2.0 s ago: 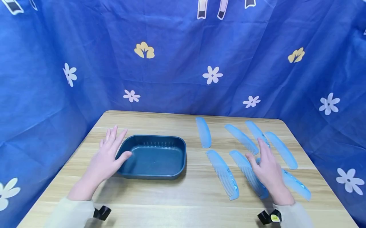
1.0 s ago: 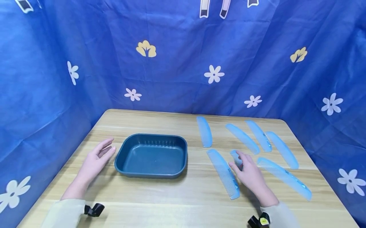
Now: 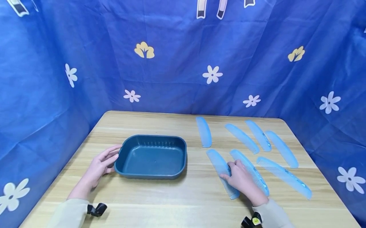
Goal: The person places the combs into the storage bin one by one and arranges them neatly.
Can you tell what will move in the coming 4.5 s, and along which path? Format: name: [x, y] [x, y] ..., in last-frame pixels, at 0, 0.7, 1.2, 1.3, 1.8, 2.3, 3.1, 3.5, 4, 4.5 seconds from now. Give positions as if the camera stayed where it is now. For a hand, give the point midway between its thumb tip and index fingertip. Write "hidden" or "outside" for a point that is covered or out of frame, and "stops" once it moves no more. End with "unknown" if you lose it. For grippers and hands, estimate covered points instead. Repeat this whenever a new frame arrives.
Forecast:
translucent blue plastic comb: [224, 173] [223, 173] [226, 173] [226, 173] [224, 168] [221, 164] [214, 156] [207, 153] [197, 149] [184, 145]
right hand: [215, 170] [215, 171] [217, 168] [217, 168] [217, 162] [215, 157] [207, 151] [201, 148] [190, 144] [177, 140]

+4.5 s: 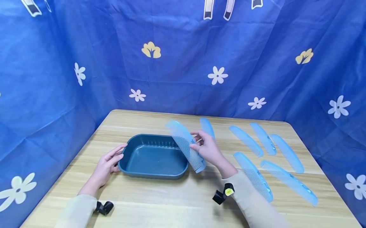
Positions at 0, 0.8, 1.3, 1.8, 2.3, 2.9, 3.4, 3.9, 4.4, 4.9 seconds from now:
translucent blue plastic comb: [188, 146] [169, 142] [160, 153] [156, 162] [155, 166] stops
right hand: [180, 140] [161, 137] [152, 148] [147, 157] [147, 158] [150, 149] [159, 139] [167, 134] [178, 131] [189, 128]

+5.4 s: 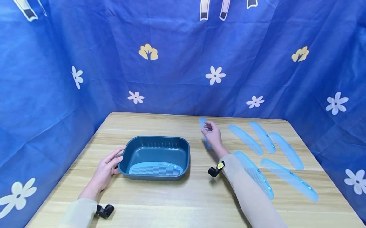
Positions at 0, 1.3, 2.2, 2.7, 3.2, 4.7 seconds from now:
translucent blue plastic comb: [204, 133] [207, 130] [206, 132] [205, 130] [201, 128] [184, 122]
right hand: [194, 126] [197, 130] [197, 128] [196, 126] [193, 124] [176, 118]

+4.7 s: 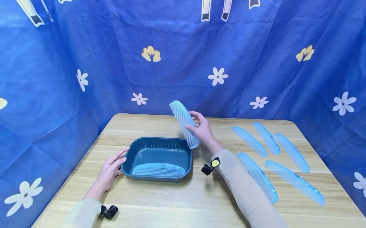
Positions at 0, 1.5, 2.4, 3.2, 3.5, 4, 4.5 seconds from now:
translucent blue plastic comb: [185, 124] [165, 149] [163, 157] stops
right hand: [178, 119] [155, 145] [155, 149] [159, 143] [163, 144] [172, 146] [181, 151]

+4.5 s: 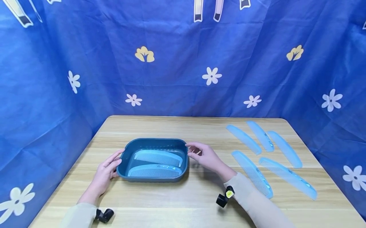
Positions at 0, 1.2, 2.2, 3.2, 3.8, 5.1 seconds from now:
right hand: [177, 150] [199, 154] [225, 161] [243, 168] [243, 170] [244, 166]

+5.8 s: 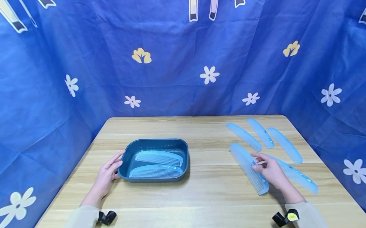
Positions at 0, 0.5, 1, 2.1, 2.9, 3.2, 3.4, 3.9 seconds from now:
translucent blue plastic comb: [249, 168] [242, 166] [233, 161] [206, 155] [177, 149] [167, 147] [163, 148] [159, 152]
right hand: [243, 161] [236, 159] [228, 156] [202, 149] [175, 144] [167, 144] [162, 145] [155, 150]

